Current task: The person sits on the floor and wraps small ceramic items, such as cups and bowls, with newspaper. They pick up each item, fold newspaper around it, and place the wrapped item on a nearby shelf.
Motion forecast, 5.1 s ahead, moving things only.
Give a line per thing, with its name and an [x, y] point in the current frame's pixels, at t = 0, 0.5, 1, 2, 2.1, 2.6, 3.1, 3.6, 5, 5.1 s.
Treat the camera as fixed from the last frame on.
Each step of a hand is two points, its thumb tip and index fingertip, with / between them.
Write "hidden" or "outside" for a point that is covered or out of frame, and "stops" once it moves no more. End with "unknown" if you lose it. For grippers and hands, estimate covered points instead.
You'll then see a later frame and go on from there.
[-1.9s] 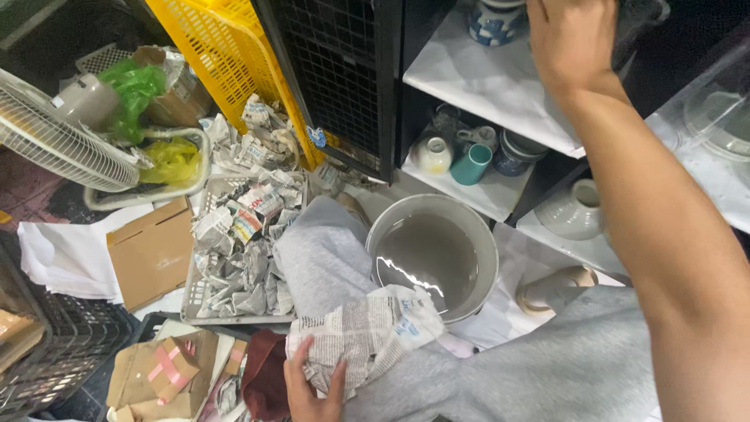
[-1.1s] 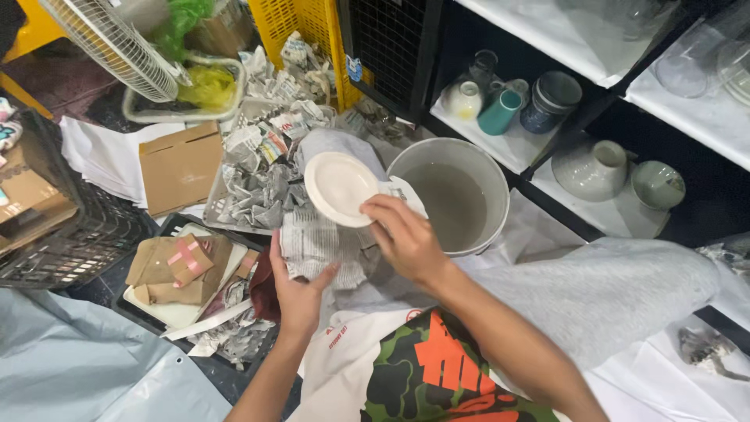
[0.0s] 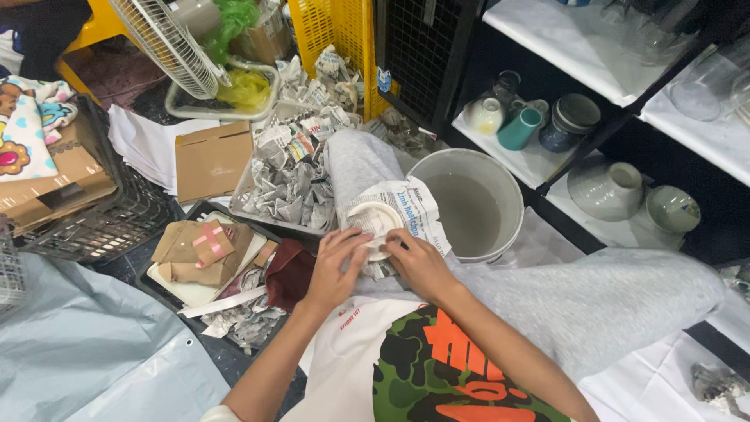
newspaper sheet with blue headline: [396, 219] [398, 217] [394, 211] [380, 225] [377, 225] [376, 229] [374, 242] [371, 252] [381, 266] [382, 267]
left hand: [363, 254]/[363, 239] [363, 264]/[376, 243] [375, 251]/[378, 241] [375, 238]/[360, 211] [373, 236]/[342, 201] [368, 235]/[351, 207] [352, 244]/[340, 223] [347, 252]/[344, 229] [361, 251]/[368, 246] [362, 248]/[366, 240]
right hand: [390, 260]/[387, 249] [396, 255]/[394, 239] [404, 262]/[400, 221] [386, 234]/[396, 226] [387, 234]/[396, 226] [388, 231]/[397, 205] [385, 241]/[399, 230] [386, 249]/[393, 250] [379, 240]/[376, 233] [380, 242]/[376, 234]

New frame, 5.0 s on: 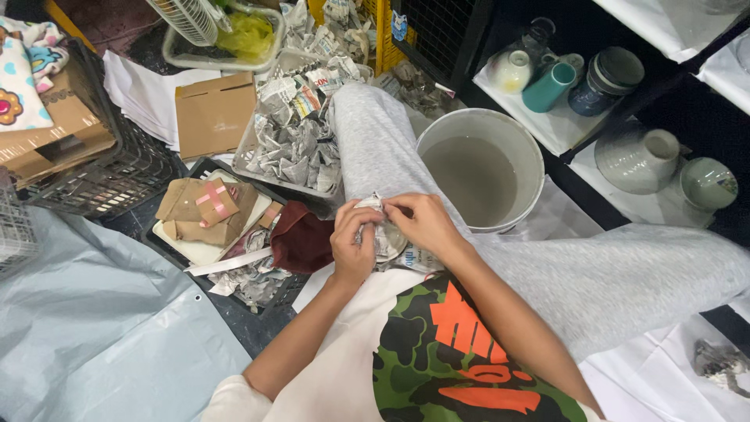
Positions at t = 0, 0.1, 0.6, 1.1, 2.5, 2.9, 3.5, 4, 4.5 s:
newspaper sheet with blue headline: [388, 238] [389, 239] [392, 247] [391, 237] [391, 247] [388, 244] [394, 230] [393, 227] [391, 220]
left hand: [368, 221]/[375, 217] [369, 219]/[374, 210] [380, 213]/[390, 198] [390, 218]/[391, 204] [395, 225]/[402, 215] [400, 222]/[399, 213] [397, 234]/[399, 222] [395, 227]/[388, 219] [390, 222]/[385, 220]
right hand: [387, 211]/[384, 202] [388, 213]/[384, 203] [387, 221]/[384, 210] [391, 267]/[401, 210] [415, 242]/[409, 233] [400, 228]/[409, 226] [406, 219]/[415, 208] [398, 264]/[398, 225] [392, 240]/[394, 229]

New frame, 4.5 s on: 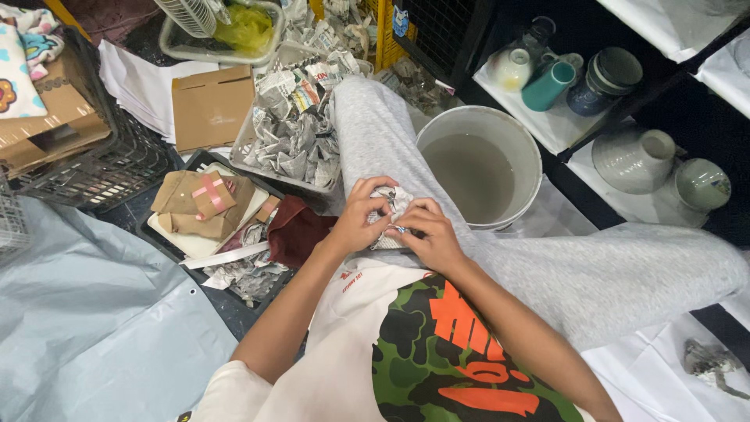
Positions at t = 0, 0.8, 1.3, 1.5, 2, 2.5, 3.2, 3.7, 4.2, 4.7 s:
newspaper sheet with blue headline: [391, 217] [398, 220] [398, 215] [400, 223] [386, 216] [403, 208] [555, 252] [691, 288] [739, 258] outside
left hand: [390, 219]/[385, 217] [400, 255]/[400, 199] [394, 247]/[399, 209] [391, 226]/[408, 199] [386, 222]/[366, 168] [408, 215]/[392, 170] [549, 246]/[574, 230] [748, 245]/[721, 258] [722, 229]/[709, 240] [749, 220]/[746, 223]
right hand: [391, 237]/[394, 226] [394, 224]/[399, 200] [399, 219]/[396, 207] [403, 213]/[402, 201] [402, 205]/[399, 190] [417, 199]/[418, 180] [566, 286]/[561, 255] [660, 312]/[699, 293] outside/[739, 264] outside

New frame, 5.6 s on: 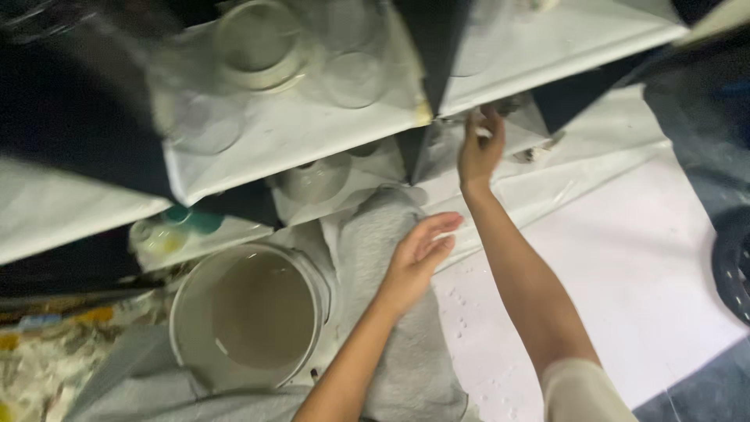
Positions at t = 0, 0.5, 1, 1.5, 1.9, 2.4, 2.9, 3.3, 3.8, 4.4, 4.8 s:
newspaper piece with green colour photo: hidden hidden hidden outside outside outside outside outside [289, 413] [295, 411] [298, 403]
left hand: [451, 246]/[456, 223] outside/[244, 410] outside outside outside outside outside outside outside/[268, 407] outside/[265, 407] outside/[268, 400]
right hand: [471, 118]/[482, 111] [339, 304]/[338, 297] outside outside outside outside outside outside/[277, 410] [312, 406]/[305, 387] [310, 400]/[307, 392] [312, 399]/[305, 382]

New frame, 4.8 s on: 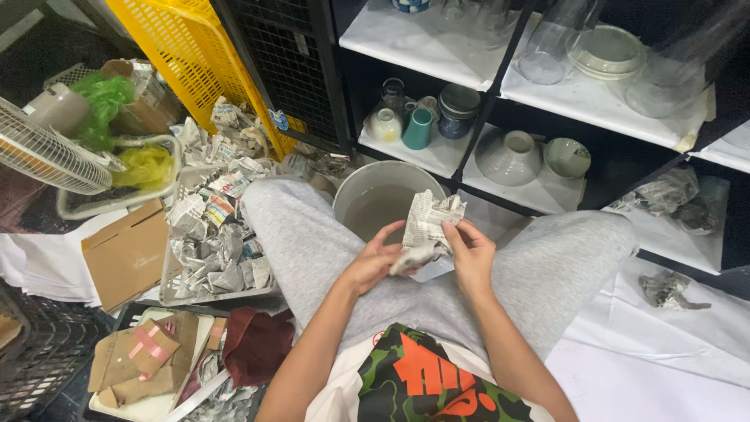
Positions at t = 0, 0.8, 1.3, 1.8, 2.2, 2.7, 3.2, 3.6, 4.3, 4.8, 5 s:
newspaper piece with green colour photo: [429, 229] [404, 234] [406, 220] [408, 226] [409, 234] [389, 225] [351, 206] [342, 203] [247, 237] [261, 250] [261, 261]
left hand: [404, 254]/[403, 221] [392, 239]/[395, 225] [405, 243]/[404, 231] [383, 226]/[387, 218] [391, 240]/[396, 232] [373, 232]/[379, 222] [348, 219]/[344, 200] [335, 209]/[334, 194] [243, 262]/[245, 261] [267, 261]/[261, 265] [274, 270]/[267, 277]
right hand: [447, 226]/[445, 218] [421, 246]/[419, 236] [426, 241]/[423, 241] [458, 224]/[458, 221] [456, 220]/[463, 214] [418, 226]/[436, 201] [378, 184]/[377, 163] [374, 202]/[379, 177] [261, 252]/[256, 247] [253, 251]/[247, 246] [253, 250]/[247, 244]

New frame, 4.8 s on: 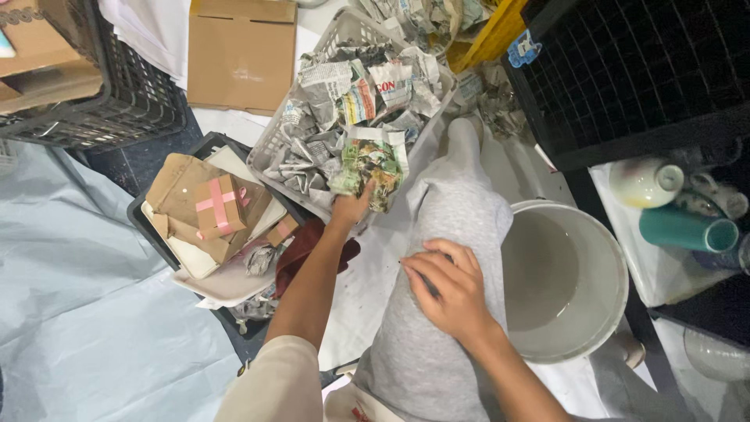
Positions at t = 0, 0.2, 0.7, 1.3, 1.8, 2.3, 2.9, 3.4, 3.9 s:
newspaper piece with green colour photo: [370, 164] [362, 172] [323, 130] [276, 126] [299, 132] [306, 144] stops
newspaper piece with black text: hidden hidden hidden hidden hidden [342, 176] [330, 181] [459, 243] [707, 335]
left hand: [370, 183]/[359, 174] [369, 192]/[356, 189] [313, 145]/[311, 136] [290, 169]/[261, 151] [322, 163]/[297, 139] [284, 139]/[267, 139] [329, 195]/[323, 194] [402, 230]/[410, 219] [566, 306]/[579, 271]
right hand: [409, 271]/[407, 263] [411, 272]/[409, 263] [414, 274]/[413, 266] [413, 268]/[412, 261] [416, 267]/[415, 260] [411, 271]/[412, 256] [404, 274]/[407, 259] [448, 286]/[452, 261] [590, 313]/[607, 301]

